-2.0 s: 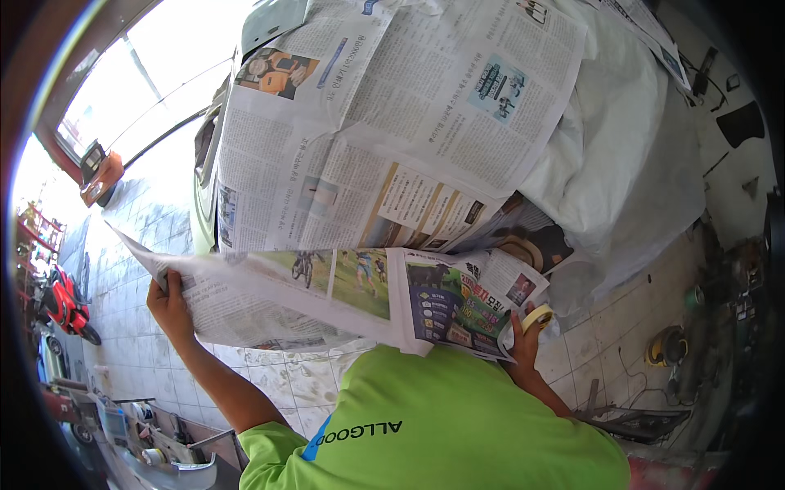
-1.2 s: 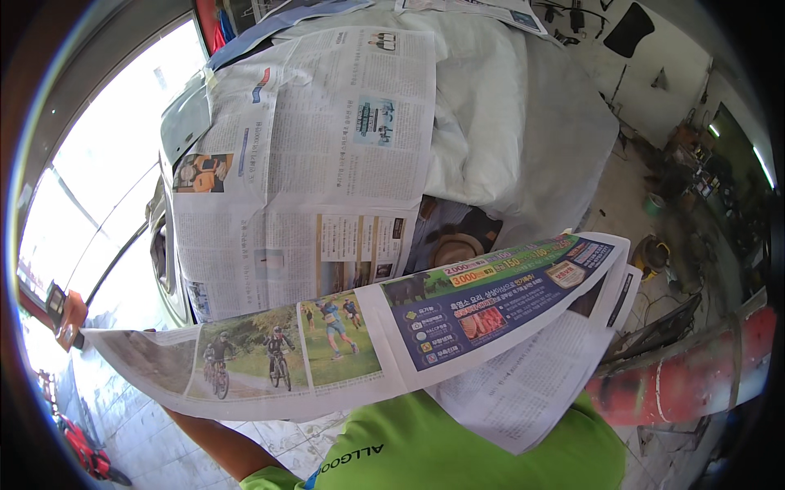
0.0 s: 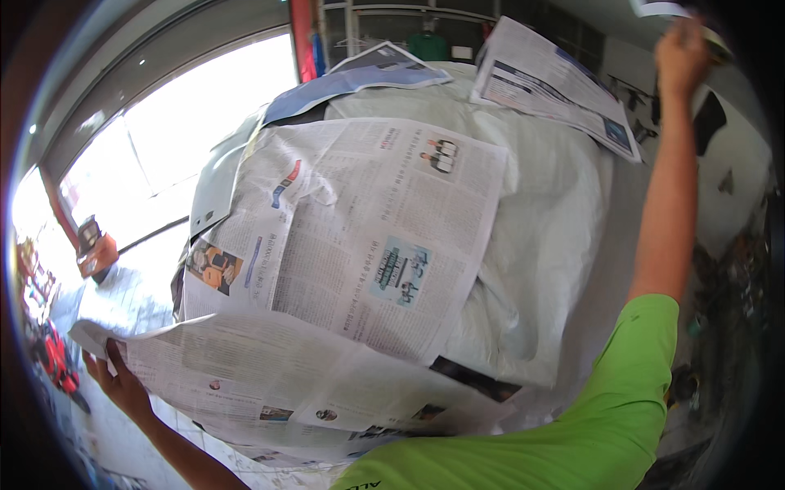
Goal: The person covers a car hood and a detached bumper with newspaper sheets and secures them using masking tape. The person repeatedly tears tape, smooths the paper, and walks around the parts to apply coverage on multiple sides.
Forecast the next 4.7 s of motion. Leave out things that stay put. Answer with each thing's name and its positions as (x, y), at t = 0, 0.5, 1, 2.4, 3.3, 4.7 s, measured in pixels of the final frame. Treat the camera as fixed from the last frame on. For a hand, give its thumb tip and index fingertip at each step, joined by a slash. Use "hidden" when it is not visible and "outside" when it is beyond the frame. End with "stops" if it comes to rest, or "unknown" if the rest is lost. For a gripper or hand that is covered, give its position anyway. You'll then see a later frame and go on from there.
masking tape roll: hidden (535, 57) (557, 91) (618, 163) (519, 92) hidden
large open newspaper sheet: (300, 386) (281, 404) (344, 369) (432, 269) (373, 250) (408, 218)
crumpled folded newspaper: (662, 9) (530, 17) (524, 44) (578, 168) (504, 67) (504, 67)
left hand: (105, 350)/(93, 333) (161, 329)/(142, 317) (253, 280)/(224, 248) (533, 202)/(548, 167) (435, 93)/(437, 85) (310, 131)/(299, 123)
right hand: (678, 18)/(686, 15) (525, 64)/(521, 52) (519, 99)/(535, 82) (614, 182)/(620, 160) (514, 140)/(489, 95) (553, 125)/(572, 121)

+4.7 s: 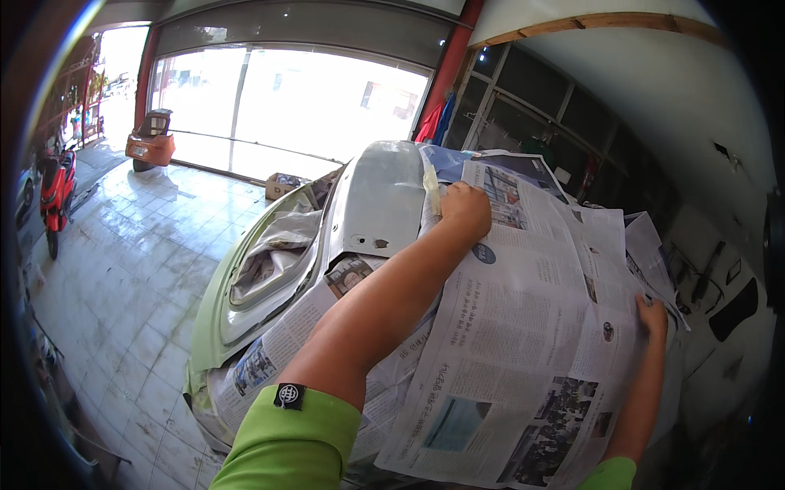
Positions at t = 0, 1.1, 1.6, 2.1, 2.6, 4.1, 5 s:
masking tape roll: hidden (584, 252) (549, 176) (472, 215) outside (290, 336) (495, 230)
large open newspaper sheet: (527, 337) (495, 305) (602, 304) stops
left hand: (480, 215)/(470, 198) (465, 193)/(439, 175) (529, 161)/(525, 143) (357, 210)/(368, 197) (144, 434)/(141, 436) (255, 196)/(257, 191) (449, 193)/(458, 196)
right hand: (638, 299)/(650, 299) (551, 256)/(559, 247) (541, 190)/(572, 145) (450, 253)/(429, 229) outside (294, 310)/(308, 302) (451, 251)/(461, 259)

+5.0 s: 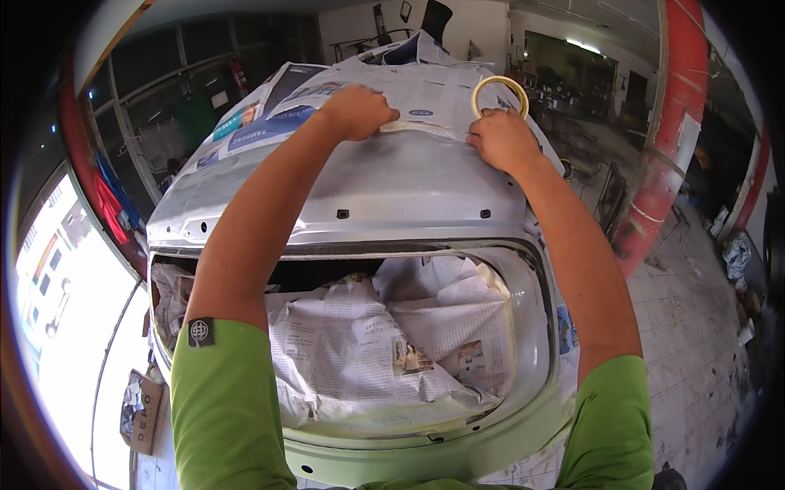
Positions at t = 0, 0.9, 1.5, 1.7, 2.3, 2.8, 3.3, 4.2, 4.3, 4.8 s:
masking tape roll: (499, 100) (396, 56) (403, 74) (404, 79) (416, 86) (431, 91) (447, 92) (441, 100) (436, 95) (557, 144)
left hand: (372, 126)/(379, 120) (378, 37)/(382, 49) (388, 59)/(395, 60) (388, 59)/(394, 68) (407, 72)/(401, 77) (431, 93)/(413, 72) (442, 115)/(425, 85) (408, 85)/(406, 94) (410, 79)/(402, 93) (286, 99)/(267, 103)
right hand: (472, 142)/(481, 139) (392, 76)/(379, 13) (420, 92)/(387, 40) (421, 93)/(389, 39) (426, 97)/(394, 45) (428, 112)/(419, 46) (431, 123)/(424, 56) (430, 118)/(419, 73) (428, 111)/(420, 72) (545, 131)/(543, 128)

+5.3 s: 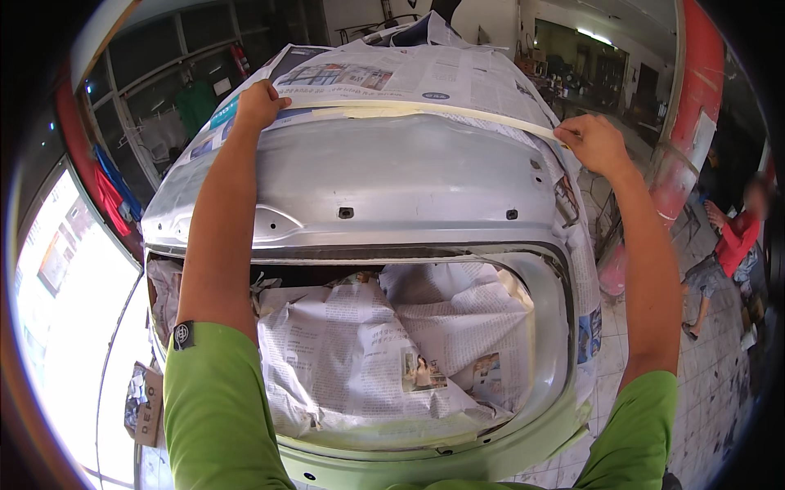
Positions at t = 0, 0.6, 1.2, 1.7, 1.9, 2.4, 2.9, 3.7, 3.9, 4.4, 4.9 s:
masking tape roll: (568, 137) (554, 142) hidden hidden hidden hidden hidden (589, 140) (501, 110) (407, 98) (402, 66)
left hand: (289, 103)/(272, 102) (345, 90)/(346, 68) (330, 108)/(301, 106) (532, 138)/(509, 135) (527, 138)/(501, 133) (539, 160)/(519, 145) (566, 260)/(562, 225) (571, 146)/(573, 122) (484, 97)/(477, 89) (339, 73)/(334, 84) (357, 90)/(328, 99)
right hand: (559, 133)/(563, 134) (545, 139)/(548, 138) (536, 143)/(540, 144) (576, 152)/(569, 149) (607, 192)/(601, 192) (573, 235)/(572, 233) (571, 236)/(572, 234) (597, 169)/(608, 90) (515, 144)/(504, 46) (407, 96)/(401, 94) (371, 74)/(374, 67)

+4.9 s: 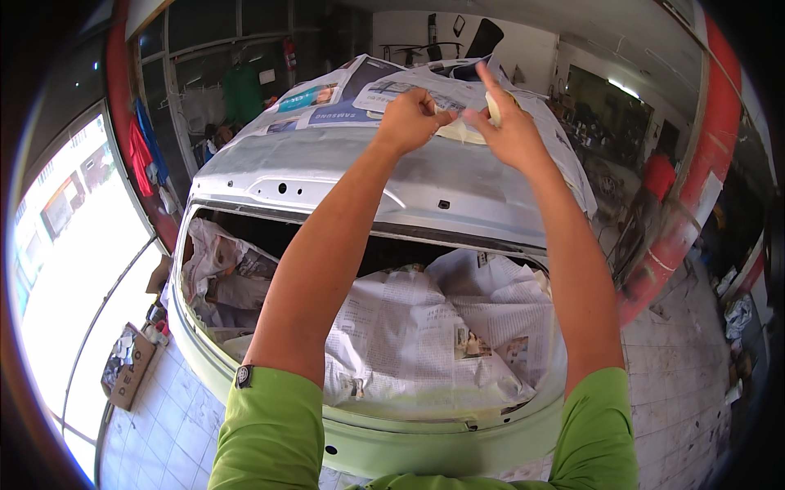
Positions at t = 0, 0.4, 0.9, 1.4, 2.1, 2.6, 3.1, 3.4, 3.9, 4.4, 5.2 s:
masking tape roll: (494, 109) (458, 123) hidden hidden hidden (459, 123) (485, 118) (439, 87) hidden hidden (486, 122)
left hand: (453, 117)/(428, 117) (426, 126)/(408, 127) (423, 134)/(407, 127) (421, 129)/(408, 115) (403, 120)/(402, 110) (399, 126)/(397, 127) (444, 132)/(418, 132) (439, 83)/(431, 83) (339, 94)/(328, 94) (365, 107)/(361, 96) (424, 136)/(427, 136)
right hand: (473, 109)/(473, 104) (448, 132)/(451, 127) (447, 138)/(454, 125) (447, 134)/(447, 106) (469, 135)/(462, 122) (457, 136)/(457, 130) (473, 134)/(464, 119) (439, 104)/(440, 52) (453, 118)/(461, 115) (457, 120)/(455, 109) (437, 127)/(442, 121)

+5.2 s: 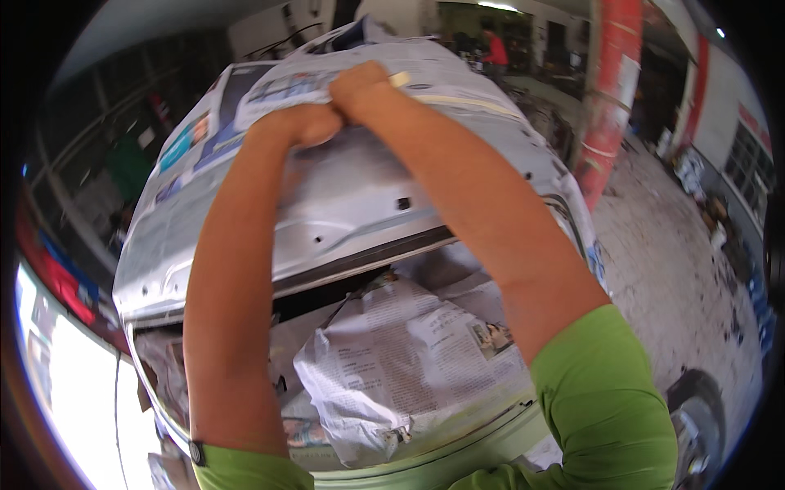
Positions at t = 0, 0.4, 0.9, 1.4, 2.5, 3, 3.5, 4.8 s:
masking tape roll: (397, 81) (410, 57) (649, 403) (655, 383) (569, 450) outside outside outside
left hand: (332, 124)/(333, 123) (346, 114)/(336, 94) (616, 288)/(622, 268) (652, 384)/(651, 374) outside outside outside outside
right hand: (343, 107)/(345, 99) (376, 103)/(369, 80) (644, 410)/(659, 382) (655, 396)/(664, 365) (563, 453)/(558, 447) outside/(469, 483) outside outside

